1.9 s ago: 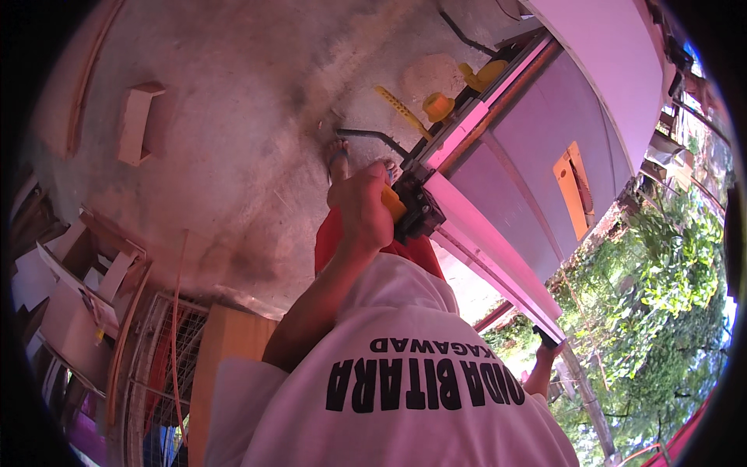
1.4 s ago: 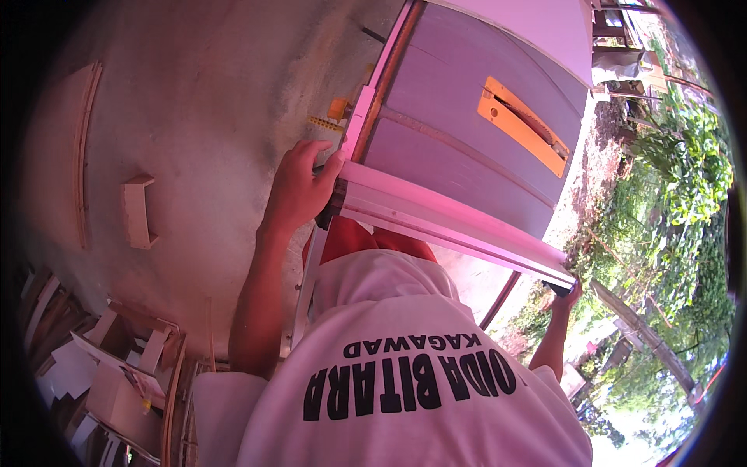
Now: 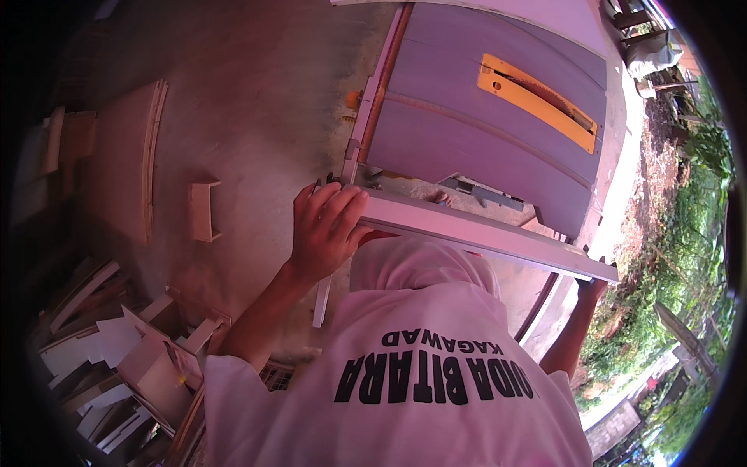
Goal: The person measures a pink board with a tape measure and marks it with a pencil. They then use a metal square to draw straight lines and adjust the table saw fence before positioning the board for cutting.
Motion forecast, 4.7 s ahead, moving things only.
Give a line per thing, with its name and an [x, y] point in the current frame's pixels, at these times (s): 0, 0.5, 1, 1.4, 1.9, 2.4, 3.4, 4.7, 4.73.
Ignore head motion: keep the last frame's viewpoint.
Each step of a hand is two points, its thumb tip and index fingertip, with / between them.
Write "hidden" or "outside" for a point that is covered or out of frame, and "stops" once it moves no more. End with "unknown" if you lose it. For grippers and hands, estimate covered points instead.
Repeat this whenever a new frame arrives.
aluminium table saw fence: [479, 236] [490, 220] [512, 224] [502, 219] [469, 214] [493, 147] [512, 174] [495, 189] [492, 186]
left hand: [365, 229]/[363, 196] [397, 206]/[382, 170] [430, 169]/[403, 163] [407, 218]/[392, 200] [305, 146]/[314, 156] [336, 89]/[338, 98] [363, 131]/[355, 110] [356, 114]/[352, 114] [352, 114]/[350, 114]
right hand: [588, 263]/[599, 255] [597, 244]/[589, 251] [594, 251]/[587, 250] [598, 242]/[585, 244] [600, 248]/[589, 254] [622, 218]/[619, 209] [638, 225]/[626, 221] [628, 227]/[615, 221] [626, 225]/[615, 222]

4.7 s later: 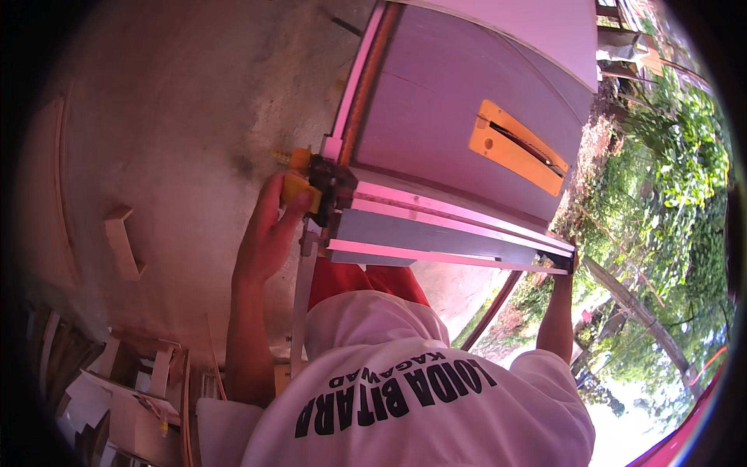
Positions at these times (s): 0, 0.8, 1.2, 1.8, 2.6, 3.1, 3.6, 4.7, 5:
aluminium table saw fence: [453, 226] [475, 216] [467, 217] [453, 218] [463, 215] [485, 225] stops
left hand: [303, 197]/[294, 182] [237, 152]/[229, 157] [239, 147]/[234, 153] [224, 152]/[216, 161] [312, 155]/[300, 171] [265, 215]/[237, 188] [299, 349]/[292, 330] [110, 296]/[113, 293] [96, 233]/[99, 230]
right hand: [573, 236]/[561, 230] [566, 236]/[549, 235] [567, 234]/[553, 236] [549, 219]/[533, 220] [561, 206]/[533, 189] [579, 257]/[578, 246] [290, 327]/[294, 307] [350, 210]/[355, 208] [350, 214]/[353, 215]

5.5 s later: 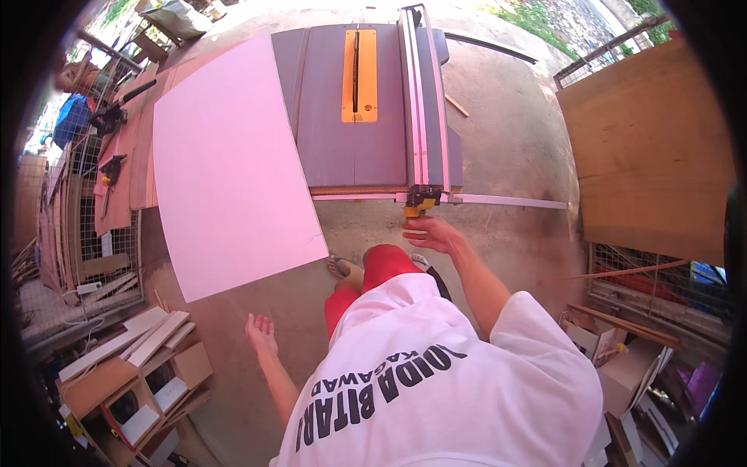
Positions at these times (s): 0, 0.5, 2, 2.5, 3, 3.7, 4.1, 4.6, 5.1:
large pink board: [231, 169] [233, 165] [239, 177] [241, 180] [243, 185] [271, 187] [278, 189] [290, 194] [300, 203]
left hand: [251, 316]/[252, 316] [215, 268]/[225, 266] [177, 214]/[189, 221] [184, 237]/[202, 237] [222, 267]/[239, 263] [178, 229]/[149, 233] [178, 232]/[169, 238] [179, 239]/[169, 247] [288, 103]/[273, 91]
right hand: [415, 222]/[411, 221] [405, 212]/[414, 215] [343, 203]/[327, 212] [323, 245]/[325, 242] [302, 274]/[326, 260] [367, 250]/[384, 237] [390, 234]/[402, 238] [397, 236]/[403, 235] [393, 241]/[395, 243]

